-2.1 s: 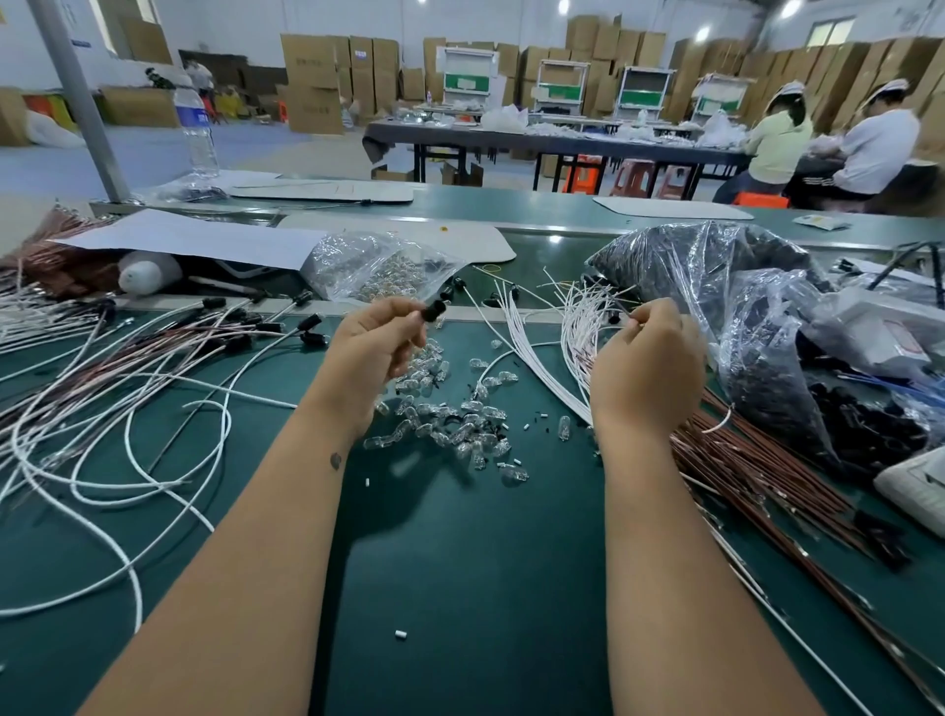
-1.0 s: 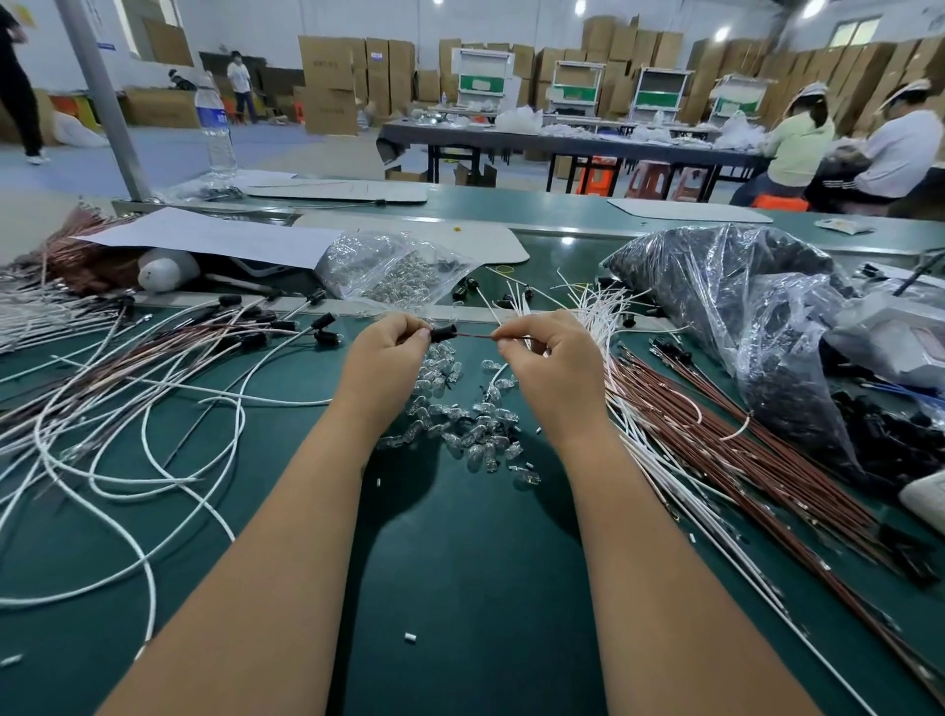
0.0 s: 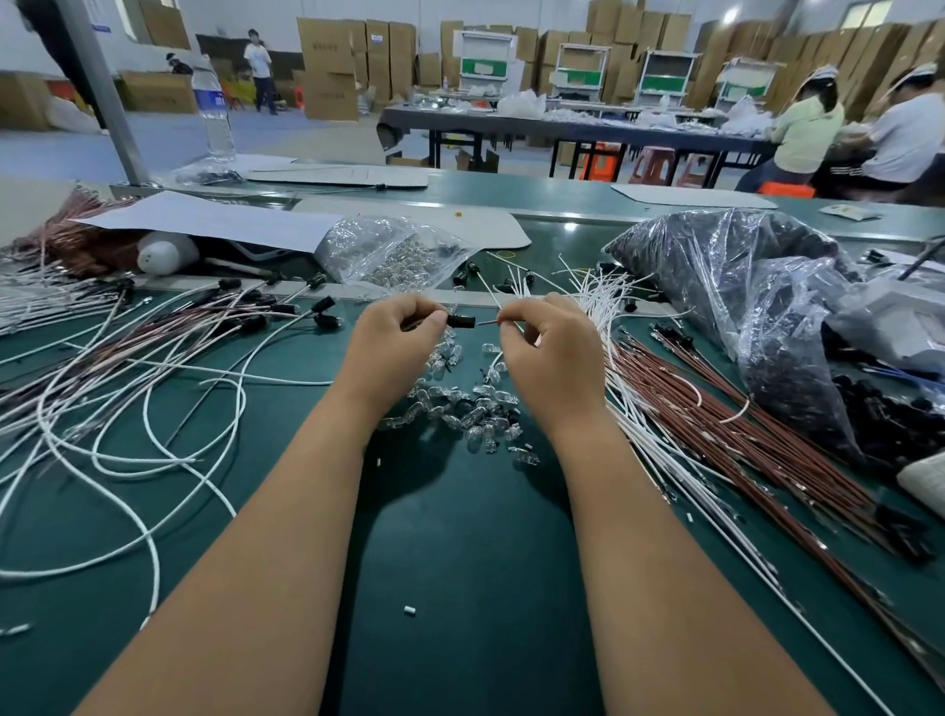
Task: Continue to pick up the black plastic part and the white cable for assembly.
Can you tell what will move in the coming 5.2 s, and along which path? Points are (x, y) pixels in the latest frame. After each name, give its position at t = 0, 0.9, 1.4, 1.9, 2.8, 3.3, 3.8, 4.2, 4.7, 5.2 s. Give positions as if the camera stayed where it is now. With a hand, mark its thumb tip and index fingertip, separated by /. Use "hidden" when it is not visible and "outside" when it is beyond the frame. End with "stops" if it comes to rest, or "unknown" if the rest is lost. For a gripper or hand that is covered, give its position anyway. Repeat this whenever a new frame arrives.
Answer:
black plastic socket: (461, 322) (464, 323) (458, 337) (459, 340) (471, 330) (470, 328) (472, 336) stops
brown wire: (492, 323) (485, 325) (479, 333) (478, 332) hidden hidden hidden hidden (489, 346) hidden
left hand: (441, 311)/(450, 327) (451, 328)/(451, 324) (446, 328)/(444, 348) (447, 330)/(445, 350) (459, 333)/(460, 330) (460, 331)/(460, 328) (463, 336)/(464, 333) (457, 331)/(458, 335) (460, 343)/(463, 346) (457, 335)/(455, 342)
right hand: (509, 318)/(494, 319) (505, 322)/(489, 321) (495, 325)/(481, 324) (490, 322)/(474, 322) (492, 322)/(489, 330) (494, 321)/(486, 330) (498, 331)/(490, 308) (494, 336)/(486, 336) (508, 344)/(486, 305) (498, 342)/(486, 341)

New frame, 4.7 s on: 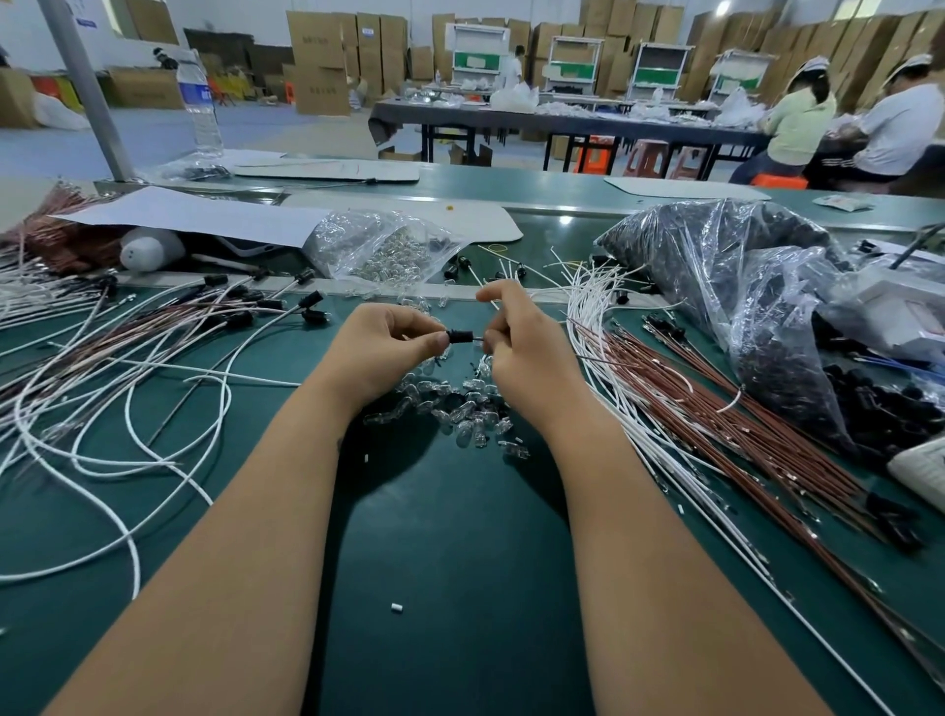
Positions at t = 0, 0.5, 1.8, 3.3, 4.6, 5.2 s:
black plastic socket: (459, 337) (456, 331) (468, 317) (444, 314) (453, 300) (449, 311)
brown wire: (478, 340) hidden (441, 318) (408, 320) (422, 303) (411, 319)
left hand: (449, 336)/(452, 339) (446, 328)/(444, 336) (445, 320)/(458, 300) (426, 320)/(435, 315) (428, 302)/(435, 295) (431, 319)/(439, 315)
right hand: (498, 337)/(475, 297) (487, 335)/(475, 334) (475, 321)/(468, 313) (481, 314)/(473, 308) (470, 315)/(454, 326) (487, 319)/(475, 329)

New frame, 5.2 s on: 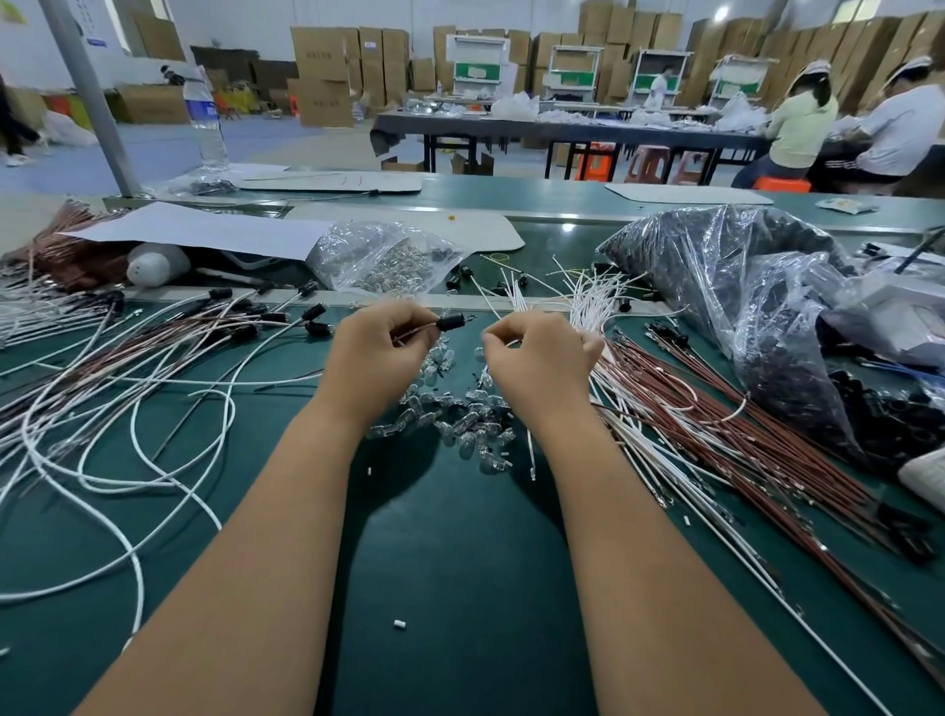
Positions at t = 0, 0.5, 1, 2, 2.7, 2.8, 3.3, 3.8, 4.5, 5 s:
black plastic socket: (450, 322) (455, 329) (466, 327) (465, 323) (419, 321) (419, 322) (429, 305) (486, 310) (482, 320) (480, 327)
brown wire: (413, 331) (419, 334) (441, 343) (440, 333) (403, 365) (405, 368) (396, 365) (364, 399) (358, 407) (359, 410)
white cable: (529, 431) (528, 432) (530, 439) (531, 450) hidden hidden hidden (532, 464) hidden hidden
left hand: (432, 330)/(441, 326) (437, 333)/(443, 325) (458, 342)/(458, 345) (441, 337)/(458, 322) (427, 319)/(436, 327) (428, 320)/(438, 328) (422, 318)/(438, 313) (459, 326)/(456, 328) (451, 333)/(454, 334) (452, 335)/(457, 341)
right hand: (488, 329)/(477, 340) (482, 324)/(473, 320) (492, 316)/(485, 314) (471, 323)/(475, 327) (462, 368)/(431, 355) (463, 365)/(436, 343) (468, 336)/(447, 307) (466, 311)/(469, 309) (461, 328)/(460, 331) (458, 332)/(456, 337)

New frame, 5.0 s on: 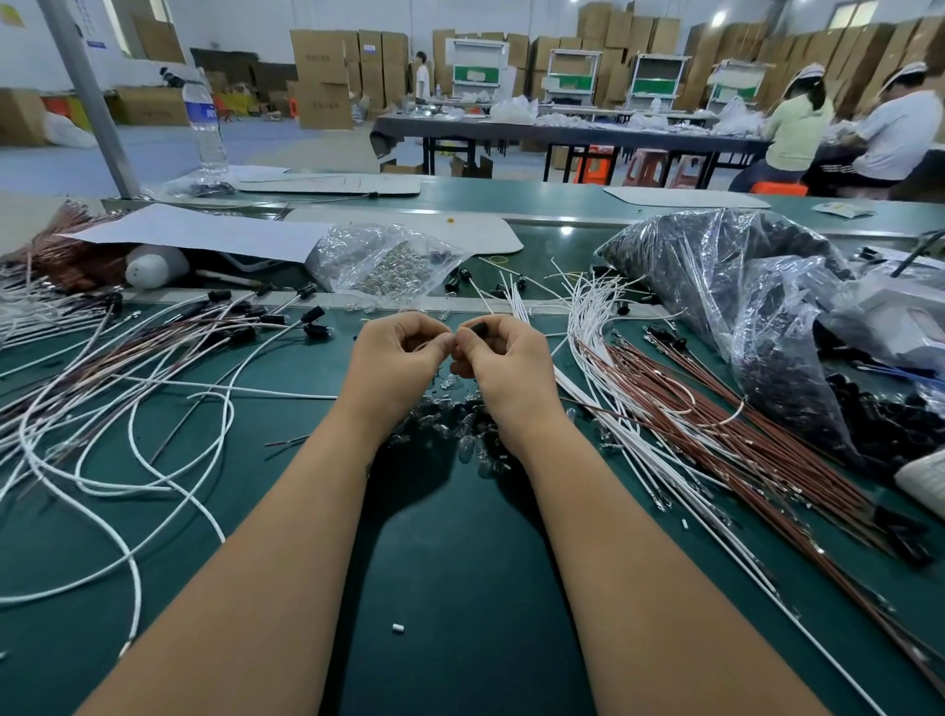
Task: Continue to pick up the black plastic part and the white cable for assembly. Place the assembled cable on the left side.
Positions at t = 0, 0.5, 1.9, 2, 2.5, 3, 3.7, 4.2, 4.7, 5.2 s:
black plastic socket: (478, 331) (487, 317) (487, 310) (475, 315) (444, 328) (455, 334) (465, 335) (463, 343) (467, 341) (427, 304)
brown wire: (357, 413) (367, 390) (370, 380) (362, 372) (338, 404) (343, 405) (348, 402) (347, 406) (353, 403) (284, 337)
white cable: hidden hidden (529, 469) (529, 466) (527, 450) (526, 434) (523, 442) (523, 445) (516, 437) (520, 397)
left hand: (451, 339)/(455, 344) (450, 331)/(450, 326) (437, 323)/(437, 328) (430, 321)/(432, 316) (428, 332)/(433, 334) (439, 339)/(443, 347) (452, 340)/(455, 340) (452, 345)/(452, 352) (458, 342)/(461, 351) (357, 294)/(359, 299)
right hand: (457, 335)/(455, 340) (467, 318)/(470, 318) (468, 311)/(473, 315) (453, 320)/(461, 317) (449, 372)/(443, 371) (484, 315)/(478, 327) (482, 316)/(488, 332) (476, 325)/(485, 341) (477, 318)/(485, 338) (514, 309)/(515, 298)

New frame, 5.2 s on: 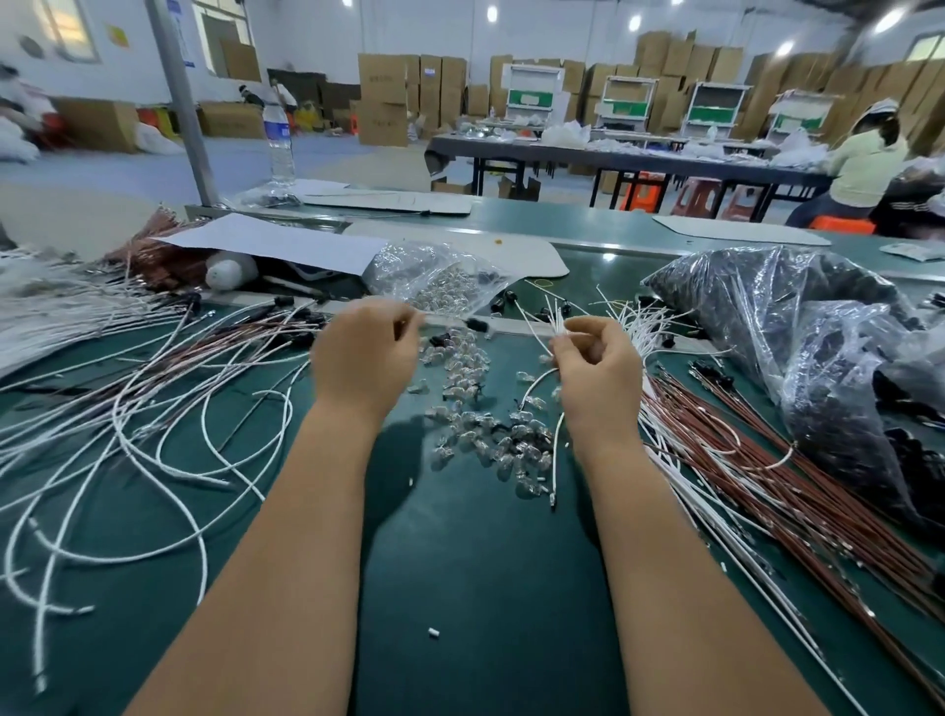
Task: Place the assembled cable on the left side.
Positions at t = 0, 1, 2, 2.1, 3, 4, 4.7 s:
black plastic socket: (477, 325) hidden (367, 324) stops
brown wire: (347, 347) (269, 374) (277, 371) stops
white cable: (560, 422) (545, 376) (683, 415) (660, 415) (697, 434) (656, 406) (650, 411)
black plastic socket: hidden hidden hidden hidden (468, 367) (470, 325) (493, 339)
left hand: (413, 311)/(413, 315) (350, 344)/(370, 326) (502, 341)/(507, 339) (506, 337)/(513, 338) (499, 359)/(498, 381) (474, 332)/(476, 307) (488, 355)/(491, 331)
right hand: (560, 335)/(562, 326) (588, 349)/(572, 323) (599, 338)/(591, 291) (521, 341)/(516, 326) (530, 366)/(517, 370) (526, 344)/(519, 343) (511, 347)/(505, 350)

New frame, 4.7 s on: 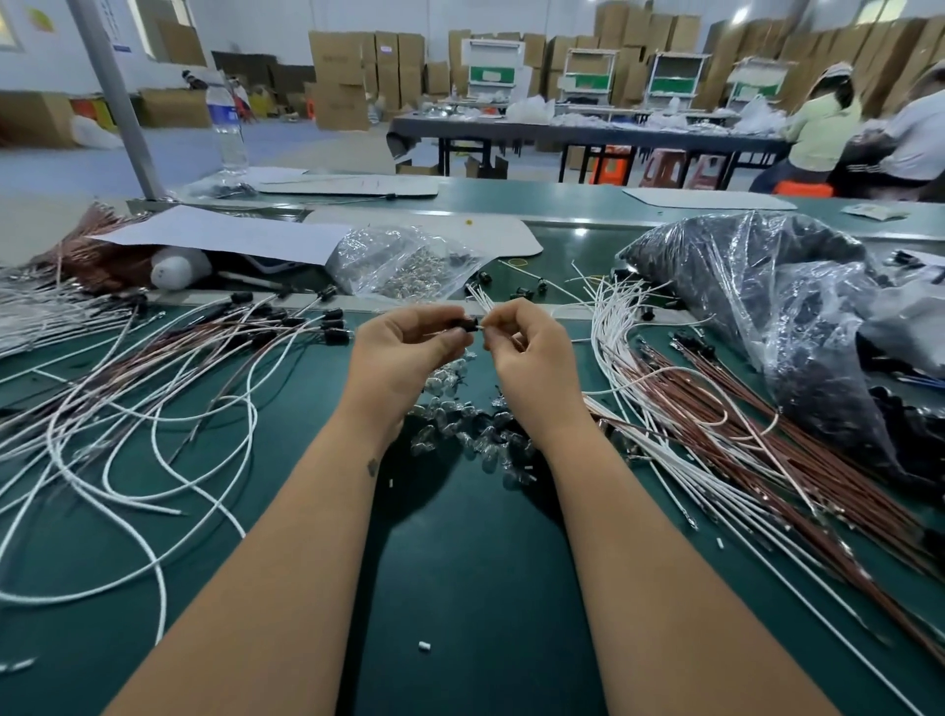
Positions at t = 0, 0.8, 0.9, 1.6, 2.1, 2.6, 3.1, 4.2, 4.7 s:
white cable: (635, 387) (676, 356) (636, 467) (651, 409) (650, 409) (643, 408) (638, 411) (646, 401) (647, 405)
right hand: (487, 331)/(481, 334) (506, 329)/(487, 297) (506, 329)/(488, 295) (506, 337)/(487, 297) (490, 333)/(486, 320) (488, 324)/(485, 338) (497, 339)/(485, 302) (493, 330)/(490, 334) (511, 336)/(496, 338)

